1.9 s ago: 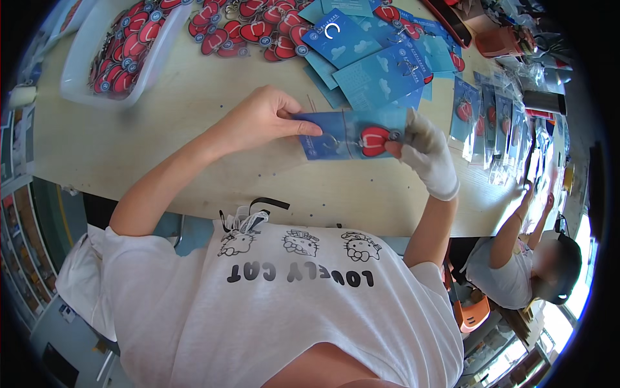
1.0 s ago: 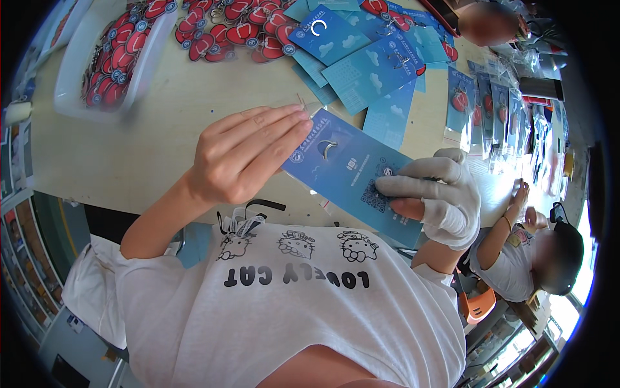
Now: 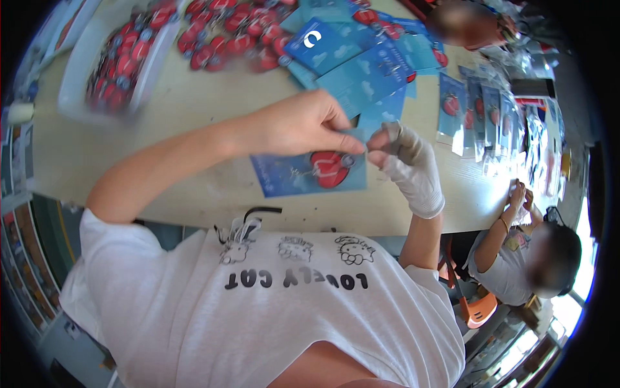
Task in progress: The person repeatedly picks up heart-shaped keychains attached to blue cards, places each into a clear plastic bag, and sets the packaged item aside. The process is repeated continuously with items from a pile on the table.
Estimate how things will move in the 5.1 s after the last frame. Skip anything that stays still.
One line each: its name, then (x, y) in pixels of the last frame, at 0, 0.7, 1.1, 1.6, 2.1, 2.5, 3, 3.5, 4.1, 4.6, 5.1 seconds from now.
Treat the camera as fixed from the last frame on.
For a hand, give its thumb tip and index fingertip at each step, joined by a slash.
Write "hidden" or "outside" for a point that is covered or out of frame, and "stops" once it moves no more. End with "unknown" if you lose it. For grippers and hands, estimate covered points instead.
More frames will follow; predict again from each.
blue card with heart keychain: (310, 167) (475, 105) stops
blue card with heart keychain: (364, 78) (356, 85) (344, 79) (350, 55) (331, 68) (385, 75) (349, 101) (355, 124) (291, 158) (288, 158) (494, 106)
blue card with heart keychain: (324, 46) (324, 46) (324, 46) (324, 46) (324, 46) (324, 46) (324, 46) (324, 46) (324, 46) (324, 46) (328, 67)
clear plastic zip bag: (318, 167) (479, 115) (479, 115) (479, 115) (479, 115) (479, 115) (479, 115) (479, 115) (479, 115) (479, 115) hidden
clear plastic zip bag: hidden (286, 144) (286, 144) (286, 144) (286, 144) (286, 144) (283, 122) (261, 133) (292, 158) (297, 155) (492, 112)
left hand: (358, 152)/(320, 153) (373, 62)/(389, 46) (390, 60)/(396, 49) (332, 11)/(331, 8) (304, 43)/(301, 29) (259, 149)/(256, 117) (267, 134)/(261, 128) (293, 127)/(286, 129) (311, 145)/(313, 136) (327, 144)/(326, 129) (317, 34)/(311, 23)
right hand: (376, 150)/(376, 140) (481, 131)/(499, 128) (400, 107)/(390, 77) (369, 95)/(375, 98) (366, 98)/(356, 105) (416, 113)/(406, 107) (393, 112)/(384, 110) (399, 119)/(394, 121) (333, 141)/(332, 131) (364, 136)/(357, 126) (480, 144)/(478, 134)

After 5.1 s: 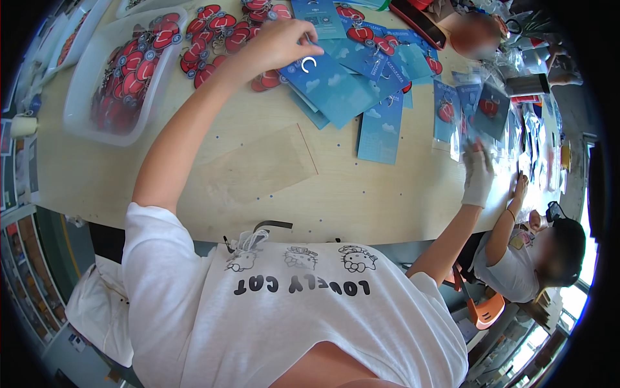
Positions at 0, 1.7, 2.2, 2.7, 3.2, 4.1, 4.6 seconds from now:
blue card with heart keychain: (327, 83) (368, 82) (315, 74) (364, 84) (364, 106) (333, 135) (304, 148)
clear plastic zip bag: (262, 165) (262, 165) (262, 165) (276, 166) (296, 136) (306, 142) (310, 145)
left hand: (315, 51)/(310, 40) (345, 125)/(331, 128) (328, 99)/(316, 73) (267, 172)/(259, 155) (281, 150)/(275, 149) (301, 151)/(295, 146) (323, 148)/(324, 130)
right hand: (477, 149)/(476, 139) (392, 91)/(380, 79) (346, 112)/(334, 109) (387, 118)/(383, 103) (403, 121)/(395, 105) (380, 130)/(371, 109) (349, 139)/(344, 122)

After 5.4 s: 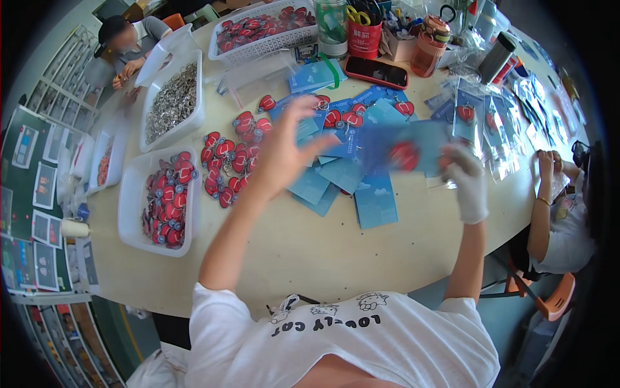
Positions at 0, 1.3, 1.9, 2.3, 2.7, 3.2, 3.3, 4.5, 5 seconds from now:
blue card with heart keychain: (402, 148) (430, 114) stops
clear plastic zip bag: (408, 148) (433, 120) stops
stack of clear zip bags: (260, 76) (218, 67) (214, 53) (304, 5) (329, 30) (336, 208) (329, 234) (289, 258) (314, 267)
clear plastic wrapper bag: hidden (195, 76) (184, 73) (201, 77) (208, 55) (237, 146) (253, 215) (307, 269) hidden
left hand: (328, 136)/(310, 102) (213, 58)/(206, 57) (183, 64)/(179, 59) (191, 70)/(188, 62) (183, 46)/(177, 35) (188, 156)/(184, 150) (221, 210)/(217, 204) (274, 260)/(250, 224) (277, 249)/(281, 242)
right hand: (447, 166)/(444, 149) (256, 85)/(242, 72) (253, 58)/(242, 55) (335, 26)/(332, 28) (359, 64)/(346, 55) (350, 225)/(340, 209) (350, 242)/(342, 234) (319, 236)/(311, 229) (352, 243)/(329, 230)

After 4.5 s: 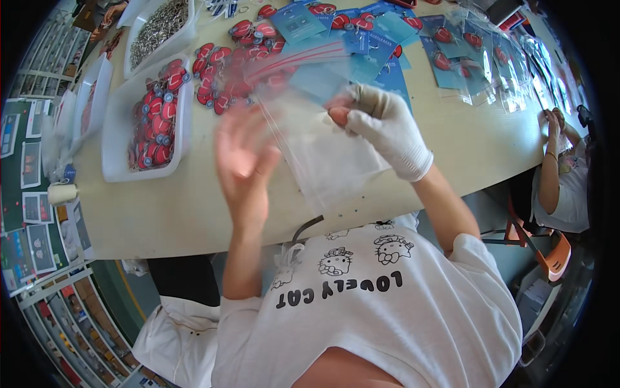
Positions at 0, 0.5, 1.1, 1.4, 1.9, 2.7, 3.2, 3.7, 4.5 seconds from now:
stack of clear zip bags: (315, 121) (343, 143) (346, 155) (347, 155) (345, 151) (349, 154) (344, 132) (348, 151) (345, 153)
left hand: (288, 142)/(257, 106) (288, 141)/(293, 129) (350, 147)/(343, 121) (335, 131)/(337, 125) (323, 130)/(319, 126) (334, 146)/(321, 139) (331, 139)/(330, 143) (342, 149)/(330, 118) (257, 21)/(275, 25)
right hand: (339, 120)/(329, 114) (381, 123)/(347, 119) (376, 154)/(365, 148) (379, 147)/(371, 151) (377, 138)/(368, 141) (374, 136)/(362, 141) (395, 111)/(356, 125) (373, 155)/(364, 130) (287, 9)/(294, 3)

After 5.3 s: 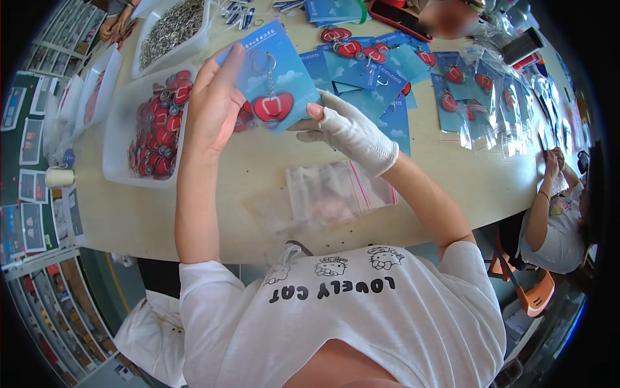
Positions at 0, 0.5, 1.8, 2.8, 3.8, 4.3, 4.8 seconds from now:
blue card with heart keychain: (269, 78) (287, 69) (281, 113) (378, 118) (392, 105) (394, 142) (358, 153)
clear plastic zip bag: hidden hidden hidden (329, 181) (330, 151) (330, 160) (335, 167)
left hand: (234, 47)/(249, 42) (233, 51)/(252, 43) (307, 108)/(302, 89) (317, 183)/(309, 178) (329, 163)/(323, 164) (338, 161)/(333, 160) (338, 173)/(338, 165)
right hand: (316, 102)/(305, 99) (303, 117)/(338, 67) (338, 111)/(341, 94) (404, 136)/(400, 128) (427, 113)/(417, 102) (425, 134)/(417, 126) (393, 144)/(383, 135)

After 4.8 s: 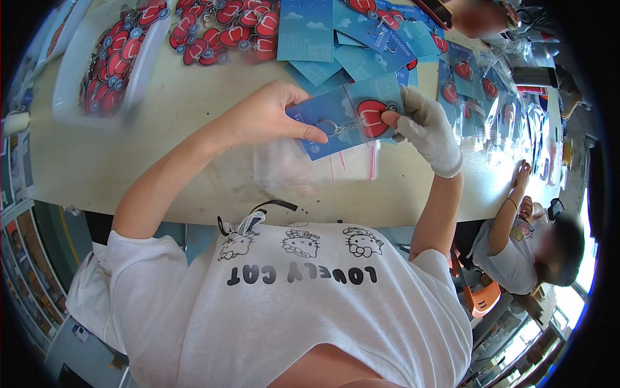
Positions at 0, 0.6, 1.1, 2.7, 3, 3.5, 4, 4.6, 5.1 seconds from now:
blue card with heart keychain: (347, 116) (325, 128) (308, 147) (487, 91) stops
blue backing card: (305, 29) (305, 29) (305, 29) (220, 12) (220, 28) (184, 41) stops
blue card with heart keychain: (366, 28) (366, 28) (366, 28) (366, 28) (366, 28) (367, 11) outside (310, 41) (394, 71)
clear plastic zip bag: (315, 126) (328, 126) (317, 146) (490, 99) stops
left hand: (318, 135)/(318, 125) (333, 134)/(325, 127) (352, 138)/(367, 86) (173, 18)/(190, 14) (199, 10)/(218, 4) (351, 38)/(366, 34) outside outside (293, 162)/(294, 126)
right hand: (389, 117)/(378, 104) (392, 120)/(379, 110) (372, 142)/(366, 128) (411, 31)/(418, 17) (384, 27)/(390, 7) (390, 31)/(396, 10) (337, 43)/(343, 20) (341, 54)/(329, 60) (429, 95)/(413, 98)

